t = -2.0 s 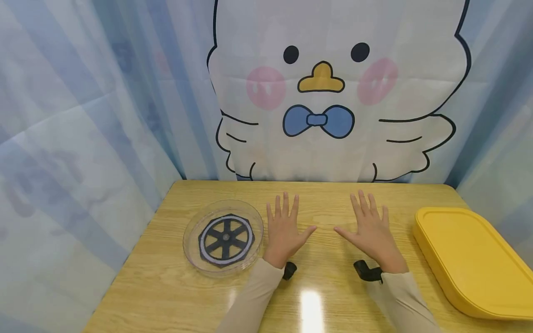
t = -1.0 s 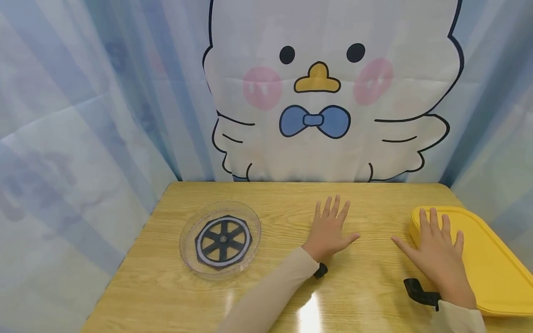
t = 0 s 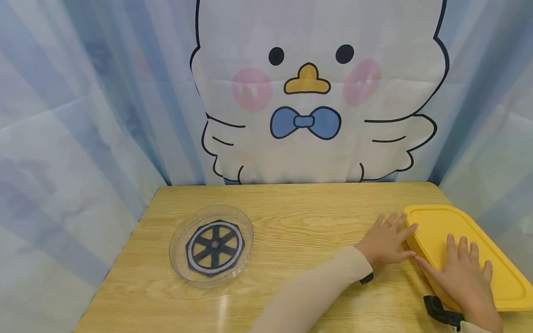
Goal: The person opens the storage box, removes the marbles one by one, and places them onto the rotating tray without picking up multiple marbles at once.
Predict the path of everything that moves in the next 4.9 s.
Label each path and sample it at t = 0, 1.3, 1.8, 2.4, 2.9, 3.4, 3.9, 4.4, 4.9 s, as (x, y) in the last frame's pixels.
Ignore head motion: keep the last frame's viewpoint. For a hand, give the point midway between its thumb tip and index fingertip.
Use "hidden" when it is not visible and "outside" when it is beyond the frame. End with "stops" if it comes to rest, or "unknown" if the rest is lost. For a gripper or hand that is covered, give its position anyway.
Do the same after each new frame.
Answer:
yellow storage box: (458, 266) (440, 257) (424, 253) (395, 246) (377, 245) (366, 245) (355, 245) (334, 247) (319, 246)
yellow box lid: (467, 256) (445, 248) (429, 244) (398, 238) (379, 236) (367, 236) (355, 237) (335, 238) (319, 237)
left hand: (417, 238) (413, 245) (397, 228) (370, 220) (353, 218) (343, 218) (334, 227) (312, 227) (296, 227)

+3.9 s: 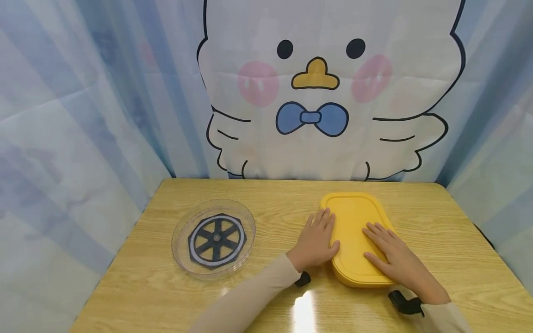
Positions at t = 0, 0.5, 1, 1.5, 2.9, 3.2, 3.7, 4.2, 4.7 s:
yellow storage box: (358, 245) (337, 246) (321, 244) (309, 243) (301, 242) stops
yellow box lid: (359, 237) (338, 237) (322, 236) (310, 235) (301, 233) (303, 232) stops
left hand: (337, 226) (315, 225) (299, 224) unknown
right hand: (363, 240) (345, 242) (330, 240) (317, 240) (302, 248) (296, 263) (299, 270) stops

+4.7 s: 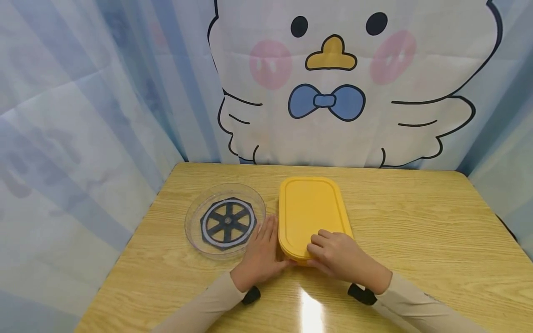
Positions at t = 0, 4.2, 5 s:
yellow box lid: (315, 216) (392, 212) (392, 212)
right hand: (312, 257) (418, 189) (341, 215)

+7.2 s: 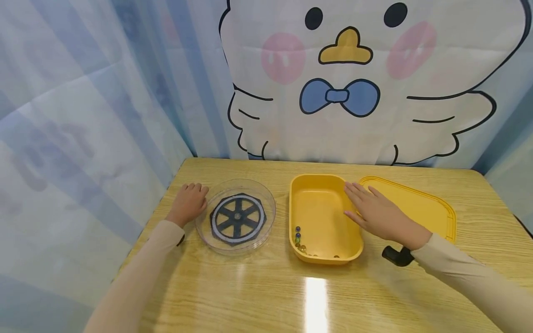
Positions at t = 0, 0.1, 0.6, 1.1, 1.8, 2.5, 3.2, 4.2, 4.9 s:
dark blue glass marble: (297, 228) (297, 228) (297, 228) (297, 228) (297, 229) (299, 229) (300, 206) (253, 189) (233, 199)
right hand: (345, 201) (339, 195) (304, 199) (297, 218) (297, 229) (297, 229) (299, 208) (254, 192) (235, 200)

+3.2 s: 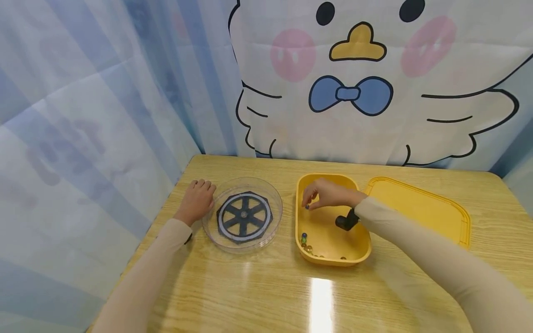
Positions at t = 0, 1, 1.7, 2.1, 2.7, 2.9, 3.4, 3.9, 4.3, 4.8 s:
dark blue glass marble: (307, 206) (260, 188) (240, 197) (238, 201) stops
right hand: (306, 208) (261, 191) (242, 198) (240, 201) (240, 204) (239, 204) (240, 203) (253, 194) (291, 209) (309, 227)

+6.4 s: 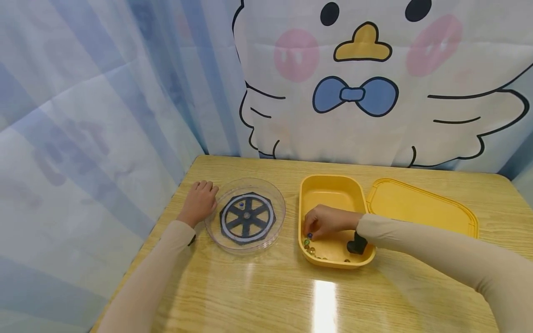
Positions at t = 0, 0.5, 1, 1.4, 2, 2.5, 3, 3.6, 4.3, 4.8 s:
blue glass marble: (310, 235) (310, 223) (301, 205) (278, 191) (247, 192) (245, 201) (247, 204) stops
right hand: (309, 237) (310, 226) (301, 208) (278, 194) (249, 193) (247, 202) (250, 205) (250, 206) (249, 203) (255, 190)

